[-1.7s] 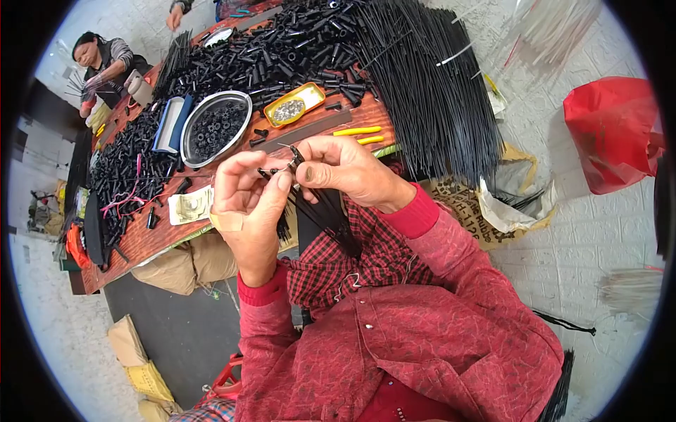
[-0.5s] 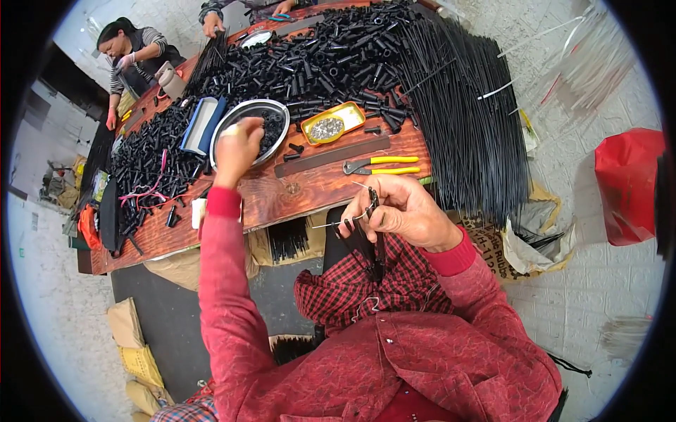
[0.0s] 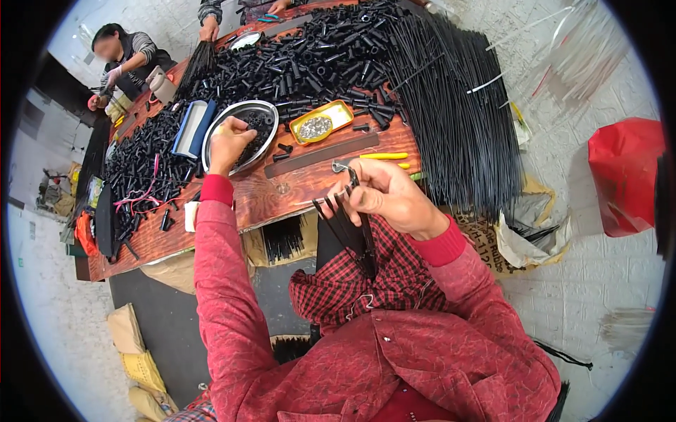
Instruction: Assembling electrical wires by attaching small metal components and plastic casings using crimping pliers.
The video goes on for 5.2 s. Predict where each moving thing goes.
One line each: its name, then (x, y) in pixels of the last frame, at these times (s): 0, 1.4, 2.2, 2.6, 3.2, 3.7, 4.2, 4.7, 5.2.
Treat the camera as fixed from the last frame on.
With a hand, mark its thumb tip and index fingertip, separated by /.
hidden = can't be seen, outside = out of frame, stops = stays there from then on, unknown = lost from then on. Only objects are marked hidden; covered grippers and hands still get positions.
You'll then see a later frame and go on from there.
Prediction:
bundle of black rods threaded on wire: (353, 234) (344, 248) (342, 246) (343, 246) (341, 247) (347, 245) (346, 247) (352, 243) (354, 245)
round black plastic cap: hidden (281, 183) (287, 181) (289, 184) (293, 183) (302, 183) (303, 185) (312, 180) (316, 184)
left hand: (251, 134)/(242, 128) (264, 183)/(281, 164) (267, 176)/(283, 164) (274, 175)/(276, 172) (280, 172)/(277, 177) (288, 176)/(280, 179) (290, 179)/(290, 176) (302, 203)/(296, 161) (308, 201)/(300, 177)
right hand: (355, 193)/(346, 198) (319, 204)/(316, 209) (308, 201)/(313, 208) (304, 201)/(307, 206) (303, 204)/(309, 208) (305, 202)/(311, 206) (313, 202)/(319, 206) (322, 194)/(323, 200) (327, 198)/(321, 201)

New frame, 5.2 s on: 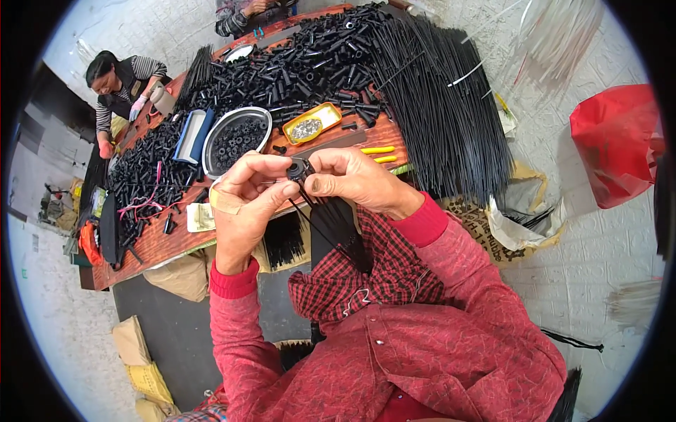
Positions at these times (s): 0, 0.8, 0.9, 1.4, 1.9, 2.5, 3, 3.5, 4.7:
bundle of black rods threaded on wire: (336, 225) (336, 228) (336, 227) (341, 228) (345, 226) (329, 223) (322, 228) (321, 226) (327, 230)
round black plastic cap: (298, 170) (303, 171) (303, 171) (307, 174) (316, 172) (283, 162) (266, 170) (264, 168) (260, 172)
left hand: (291, 185)/(284, 164) (299, 189)/(286, 154) (297, 185)/(284, 149) (304, 189)/(287, 159) (323, 192)/(309, 167) (279, 170)/(268, 135) (268, 182)/(258, 157) (265, 176)/(257, 152) (263, 180)/(258, 151)
right hand: (307, 181)/(304, 187) (313, 183)/(306, 189) (312, 180)/(310, 187) (317, 183)/(314, 190) (330, 177)/(311, 187) (288, 181)/(290, 182) (274, 191)/(278, 189) (279, 188)/(291, 189) (278, 190)/(296, 190)

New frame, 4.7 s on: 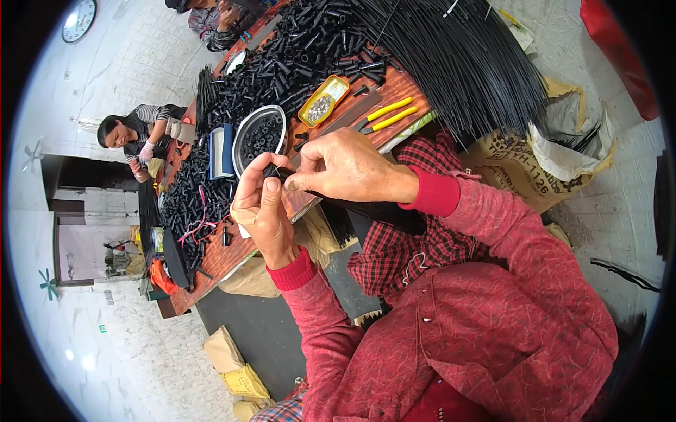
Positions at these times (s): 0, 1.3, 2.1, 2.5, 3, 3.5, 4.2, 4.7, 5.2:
bundle of black rods threaded on wire: (354, 207) (344, 202) (345, 199) (344, 199) (347, 196) (349, 192) (332, 193) (323, 203) (336, 203)
round black plastic cap: (271, 172) (276, 174) (283, 161) (282, 166) (284, 158) (283, 150) (264, 161) (263, 175) (279, 170)
yellow-handled pliers: (382, 117) (382, 117) (382, 117) (382, 117) (382, 117) (382, 117) (372, 126) (377, 124) (338, 144)
left hand: (275, 179)/(264, 154) (283, 178)/(276, 155) (298, 162)/(277, 156) (297, 169)/(279, 160) (297, 157)/(279, 147) (296, 149)/(289, 130) (255, 166)/(270, 143) (261, 180)/(275, 163) (277, 176)/(295, 139)
right hand: (294, 183)/(314, 176) (306, 176)/(321, 181) (298, 153)/(297, 141) (301, 145)/(303, 153) (308, 145)/(309, 143) (307, 139)/(302, 132) (377, 135)/(376, 119) (383, 129)/(390, 119) (348, 163)/(367, 150)

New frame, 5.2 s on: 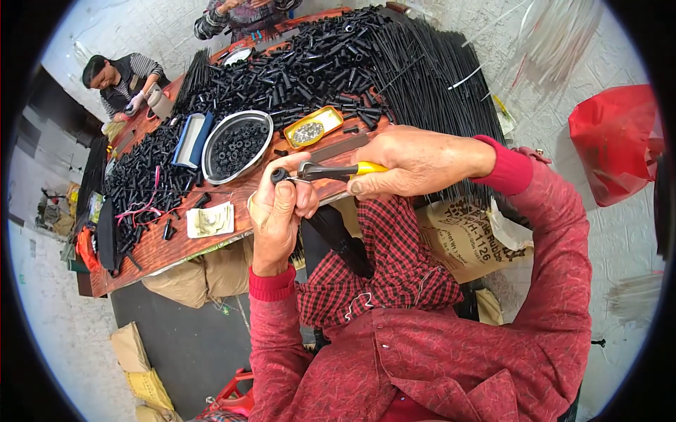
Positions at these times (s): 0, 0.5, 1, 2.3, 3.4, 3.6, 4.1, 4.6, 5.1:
round black plastic cap: (280, 176) (281, 178) (285, 178) (287, 180) (295, 180) (295, 174) (298, 169) (297, 175) (291, 175)
yellow-handled pliers: (354, 171) (346, 157) (346, 154) (354, 164) (370, 187) (367, 175) (366, 178) (368, 186) (364, 200)
left hand: (282, 182)/(302, 153) (291, 181)/(303, 154) (293, 181)/(302, 151) (294, 185)/(302, 154) (304, 188)/(317, 152) (304, 183)/(318, 152) (304, 174)/(317, 147) (296, 183)/(318, 155) (278, 181)/(311, 149)
right hand: (354, 191)/(366, 185) (361, 170)/(365, 149) (374, 160)/(371, 144) (357, 188)/(387, 169) (395, 178)/(411, 199) (391, 192)/(392, 174) (386, 206)/(383, 207) (381, 202)/(376, 215) (369, 212)/(378, 233)

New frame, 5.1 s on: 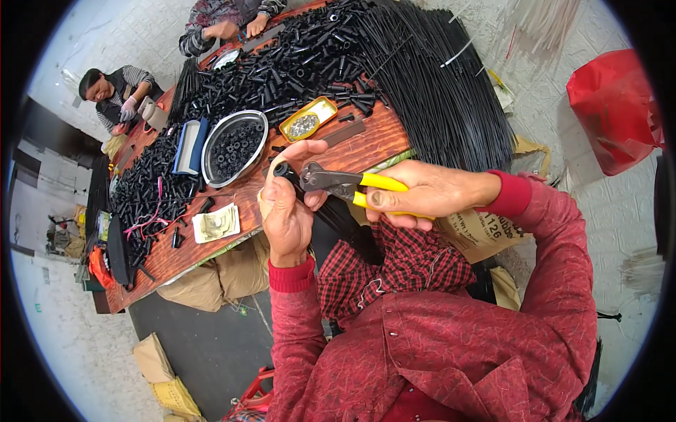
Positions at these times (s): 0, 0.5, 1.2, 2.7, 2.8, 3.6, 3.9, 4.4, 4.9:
bundle of black rods threaded on wire: (335, 217) (307, 223) (293, 221) (298, 226) (299, 227) (323, 239) (327, 244) (321, 240) (321, 220)
round black plastic cap: (283, 171) (237, 185) (241, 188) (249, 172) (249, 172) (283, 176) (281, 176) (278, 182) (269, 170)
yellow-handled pliers: (360, 188) (358, 142) (303, 125) (300, 90) (295, 88) (330, 172) (328, 190) (323, 176) (307, 123)
left hand: (270, 178)/(301, 143) (227, 189)/(250, 161) (230, 192)/(251, 173) (241, 177)/(262, 157) (246, 176)/(263, 157) (295, 174)/(307, 174) (299, 173)/(310, 176) (298, 181)/(302, 180) (280, 175)/(284, 150)
right hand: (365, 200)/(378, 220) (363, 156)/(367, 161) (310, 124)/(312, 120) (297, 102)/(307, 105) (286, 105)/(297, 110) (318, 175)/(311, 166) (315, 180)/(311, 167) (313, 185)/(309, 169) (294, 151)/(300, 165)

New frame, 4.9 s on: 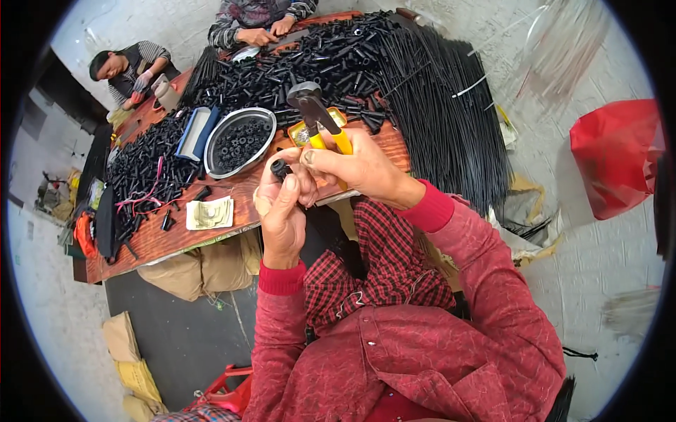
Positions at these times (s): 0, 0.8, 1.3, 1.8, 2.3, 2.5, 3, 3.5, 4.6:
bundle of black rods threaded on wire: (322, 227) (323, 234) (318, 234) (321, 236) (323, 225) (325, 228) (323, 222) (322, 228) (322, 241)
yellow-handled pliers: (325, 131) (326, 145) (327, 148) (329, 177) (314, 139) (318, 139) (316, 135) (306, 144) (315, 189)
left hand: (290, 176)/(297, 152) (296, 178)/(299, 160) (298, 171)/(300, 167) (303, 183)/(300, 174) (268, 173)/(284, 145) (267, 177)/(286, 149) (271, 172)/(286, 145) (273, 175)/(282, 149) (285, 180)/(297, 171)
right hand: (308, 155)/(311, 169) (309, 168)/(309, 175) (315, 165)/(316, 159) (317, 192)/(315, 165) (298, 161)/(296, 168) (298, 159)/(300, 174) (297, 154)/(300, 169) (294, 164)/(297, 166) (304, 185)/(302, 168)

